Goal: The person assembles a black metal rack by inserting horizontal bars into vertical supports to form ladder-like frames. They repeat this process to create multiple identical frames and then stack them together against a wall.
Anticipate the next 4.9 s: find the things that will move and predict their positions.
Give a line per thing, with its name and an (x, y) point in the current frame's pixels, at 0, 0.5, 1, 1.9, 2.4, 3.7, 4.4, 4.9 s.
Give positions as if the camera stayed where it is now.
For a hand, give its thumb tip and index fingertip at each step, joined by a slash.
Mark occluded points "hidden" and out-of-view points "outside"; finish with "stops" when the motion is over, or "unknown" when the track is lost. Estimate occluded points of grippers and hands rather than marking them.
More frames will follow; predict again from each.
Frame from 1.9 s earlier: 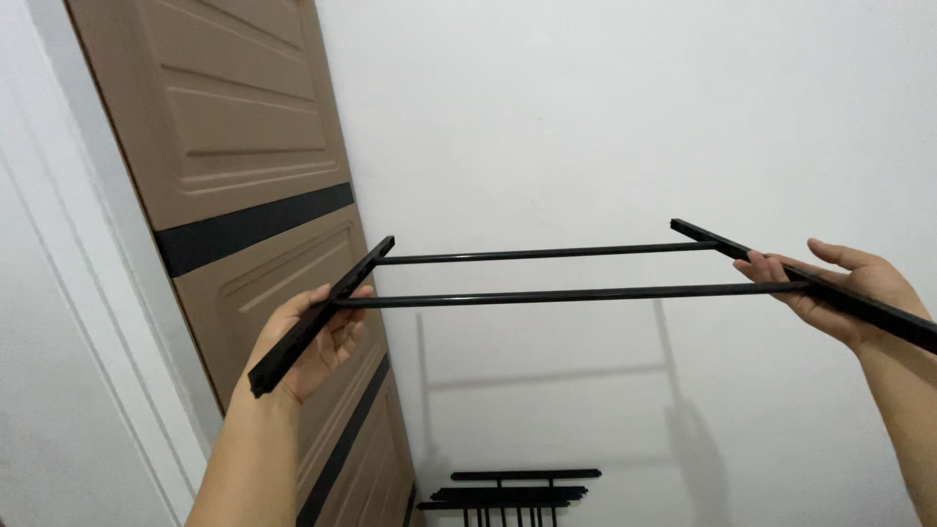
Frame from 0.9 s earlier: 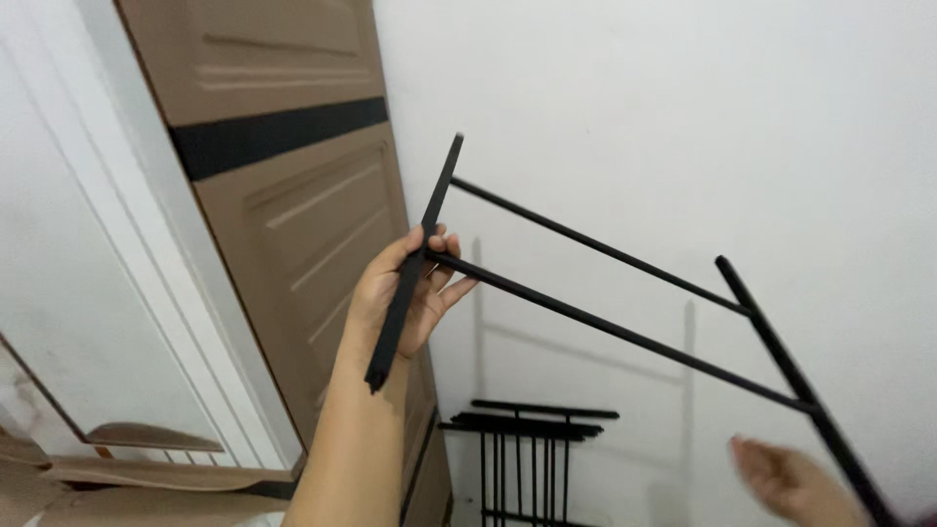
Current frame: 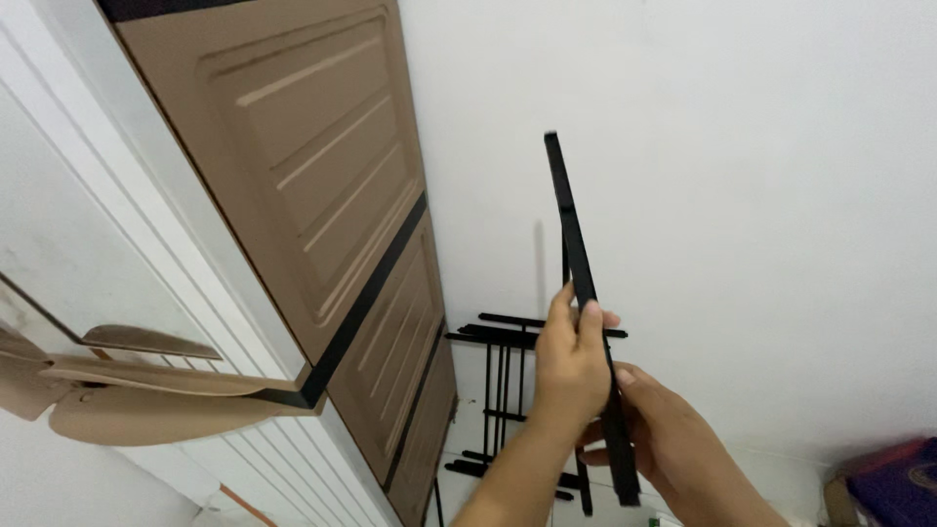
black ladder-like rack frame: (583, 344) (546, 392) (533, 414) (509, 414) (504, 411) (522, 429) stops
left hand: (590, 303)/(583, 283) (572, 386)/(518, 346) (576, 427)/(568, 426) (538, 474)/(532, 473) (549, 424)/(539, 422) (557, 439)/(542, 431) (544, 416)/(540, 423) (593, 397)/(583, 401)
right hand: (621, 358)/(580, 385) (586, 426)/(577, 434) (594, 458)/(600, 451) (568, 409)/(565, 393) (564, 394)/(561, 381) (566, 386)/(552, 359) (607, 413)/(614, 383) (644, 404)/(655, 375)

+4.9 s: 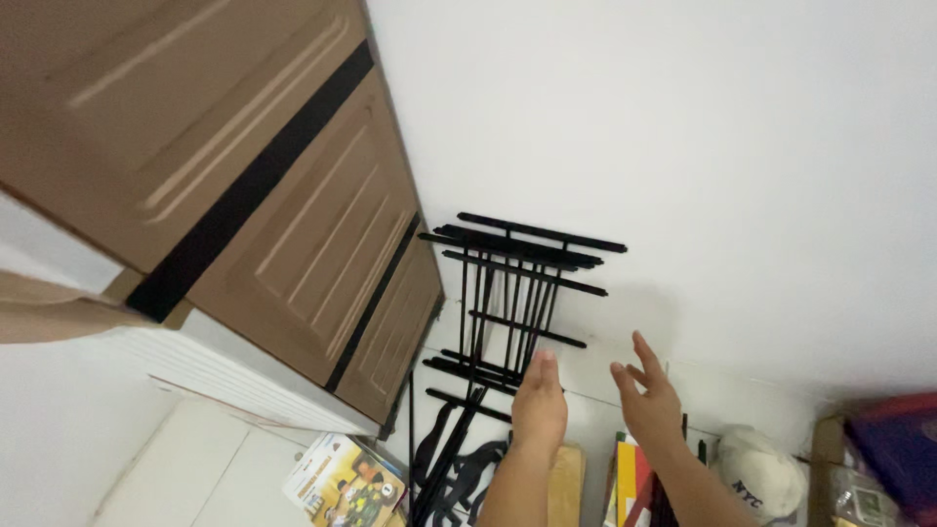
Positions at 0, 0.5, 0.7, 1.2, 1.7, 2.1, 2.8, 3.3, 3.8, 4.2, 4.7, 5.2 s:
flat black support bar: hidden hidden outside outside outside outside outside outside outside outside outside (897, 342)
round black metal rod: hidden hidden hidden outside outside outside outside outside outside outside (855, 524) outside
round black metal rod: hidden hidden hidden hidden hidden outside outside outside outside outside (729, 483) (821, 394)
left hand: (548, 353)/(544, 351) (630, 361)/(603, 340) (661, 409)/(588, 369) outside outside outside outside outside outside outside (729, 493)/(725, 503) (922, 410)/(861, 407)
right hand: (614, 365)/(638, 333) (688, 398)/(723, 356) (759, 438)/(794, 394) outside outside outside outside outside outside outside (799, 513)/(748, 492) outside/(921, 419)

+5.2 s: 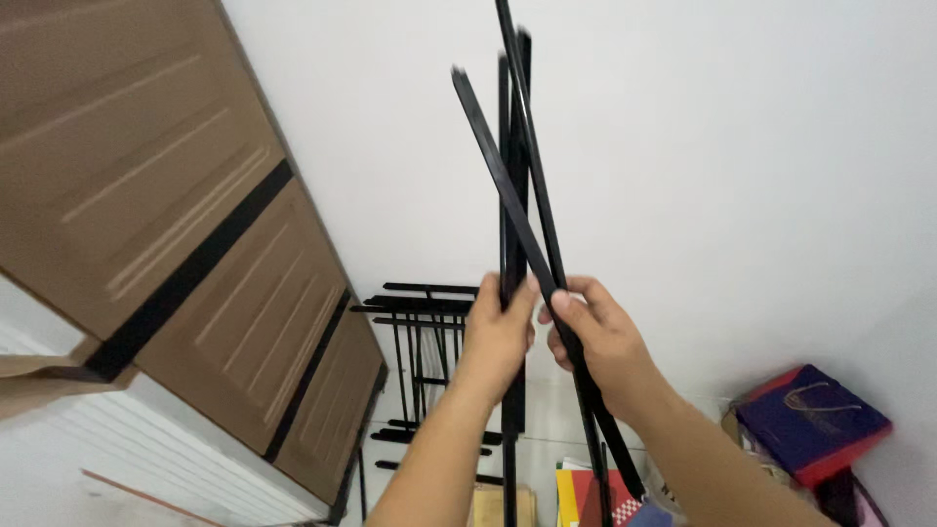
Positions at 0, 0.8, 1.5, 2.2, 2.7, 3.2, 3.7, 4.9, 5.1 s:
flat black support bar: (517, 249) (443, 67) (320, 117) (375, 126) (388, 115) (385, 120) (406, 135) (383, 212) (378, 207)
flat black support bar: (548, 285) (475, 165) (351, 204) (387, 176) (396, 171) (398, 168) (417, 187) (395, 248) (390, 243)
round black metal rod: (553, 256) (436, 11) (334, 70) (399, 101) (417, 101) (420, 106) (436, 129) (424, 219) (424, 220)
round black metal rod: (507, 293) (400, 166) (273, 162) (347, 142) (370, 132) (367, 128) (394, 151) (381, 230) (375, 225)
left hand: (535, 281)/(527, 295) (428, 95)/(413, 136) (296, 167)/(278, 172) (376, 132)/(362, 135) (401, 149)/(390, 143) (401, 166)/(391, 145) (427, 164)/(412, 165) (409, 208)/(412, 223) (407, 208)/(404, 222)
right hand: (562, 297)/(549, 292) (440, 165)/(439, 126) (333, 234)/(342, 181) (405, 135)/(394, 140) (391, 117)/(387, 113) (407, 112)/(386, 126) (420, 120)/(404, 145) (403, 187)/(399, 198) (401, 182)/(399, 198)

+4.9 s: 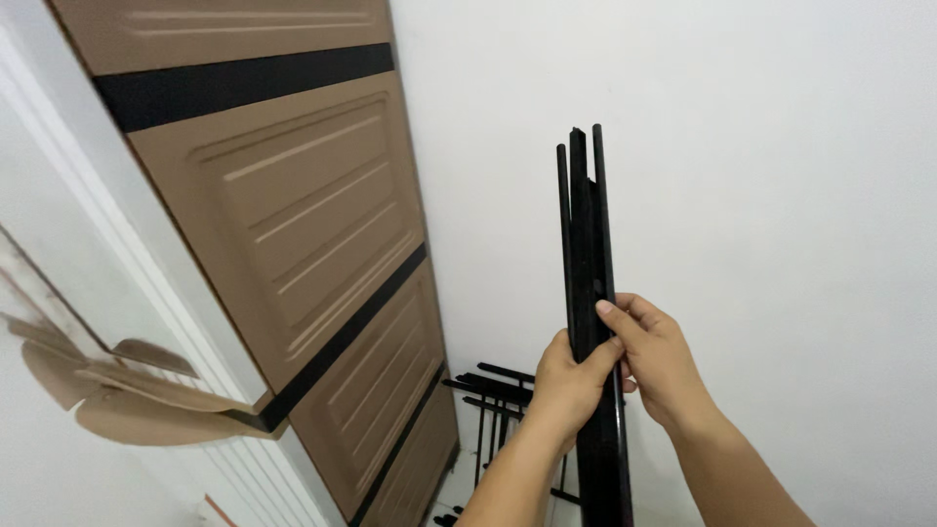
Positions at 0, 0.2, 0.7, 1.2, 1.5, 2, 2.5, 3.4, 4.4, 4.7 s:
flat black support bar: (584, 329) (581, 324) (581, 320) (583, 316) (584, 320) (586, 318) (578, 323) (557, 335) (498, 308) (462, 315)
flat black support bar: (600, 373) (596, 367) (591, 364) (593, 361) (593, 364) (599, 369) (591, 367) (570, 379) (503, 345) (478, 373)
round black metal rod: (613, 337) (613, 338) (609, 335) (610, 331) (611, 342) (623, 333) (626, 317) (644, 338) (653, 334) (684, 366)
round black metal rod: (572, 344) (568, 339) (563, 328) (568, 324) (569, 327) (571, 318) (563, 322) (543, 327) (483, 301) (449, 315)
left hand: (620, 333)/(613, 345) (620, 334)/(605, 343) (604, 318)/(590, 343) (618, 337)/(592, 338) (616, 331)/(588, 340) (601, 321)/(581, 337) (583, 317)/(595, 334) (561, 327)/(576, 329) (513, 288)/(517, 317) (474, 297)/(492, 322)
right hand: (606, 305)/(593, 312) (605, 300)/(593, 313) (610, 302)/(591, 306) (606, 305)/(593, 297) (609, 301)/(591, 294) (616, 308)/(600, 296) (608, 285)/(588, 305) (643, 299)/(627, 280) (637, 326)/(630, 308) (614, 330)/(595, 302)

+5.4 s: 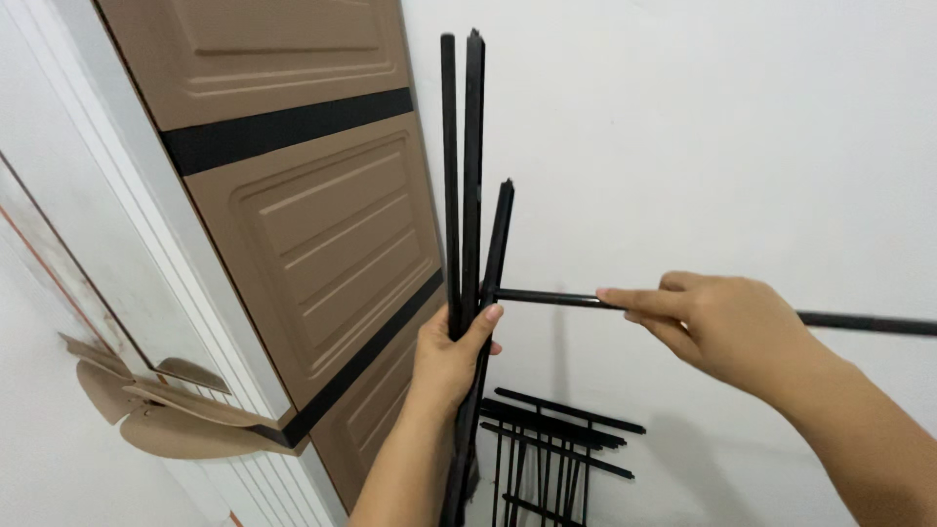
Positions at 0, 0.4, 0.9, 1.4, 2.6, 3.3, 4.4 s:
flat black support bar: (470, 285) (472, 267) (489, 228) (463, 210) (437, 217) (400, 202) (290, 189)
flat black support bar: (479, 366) (486, 349) (474, 334) (464, 334) (464, 322) (415, 308) (363, 296)
round black metal rod: (717, 312) (723, 281) (689, 322) (712, 293) (740, 300) (652, 306) (560, 266)
round black metal rod: (454, 285) (455, 267) (474, 228) (448, 210) (419, 215) (383, 201) (270, 193)
left hand: (498, 306)/(495, 311) (499, 294)/(496, 309) (503, 283)/(497, 290) (486, 269)/(482, 278) (474, 266)/(473, 256) (433, 256)/(424, 231) (361, 256)/(372, 251)
right hand: (632, 321)/(597, 293) (620, 289)/(600, 270) (582, 288)/(582, 323) (550, 279)/(565, 264) (505, 282)/(525, 268) (460, 257)/(464, 277) (392, 263)/(410, 245)

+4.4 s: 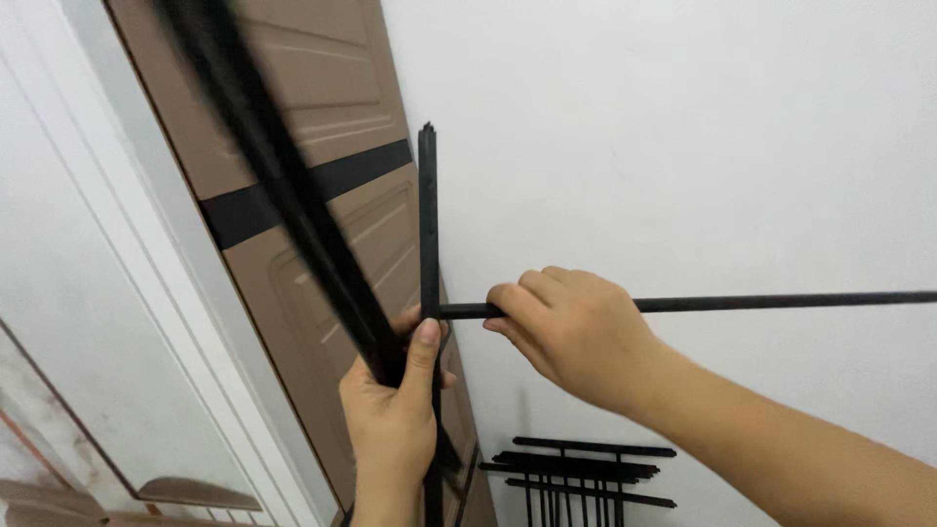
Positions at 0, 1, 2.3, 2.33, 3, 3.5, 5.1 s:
flat black support bar: (337, 256) (283, 280) (283, 269) (286, 266) (308, 278) (374, 310) (410, 387)
flat black support bar: (432, 366) (411, 367) (429, 378) (429, 378) (430, 388) (448, 400) (455, 431)
round black metal rod: (688, 305) (708, 273) (708, 320) (706, 319) (675, 350) (660, 384) (626, 416)
round black metal rod: (315, 263) (248, 300) (244, 283) (247, 281) (272, 283) (355, 310) (757, 142)
left hand: (429, 321)/(430, 312) (399, 334)/(409, 330) (429, 358)/(428, 341) (429, 358)/(429, 341) (433, 371)/(430, 356) (449, 377)/(452, 370) (453, 408)/(461, 415)
right hand: (482, 325)/(498, 303) (486, 327)/(512, 305) (470, 341)/(484, 376) (468, 341)/(480, 376) (463, 352)/(477, 380) (478, 358)/(478, 382) (844, 26)/(839, 4)

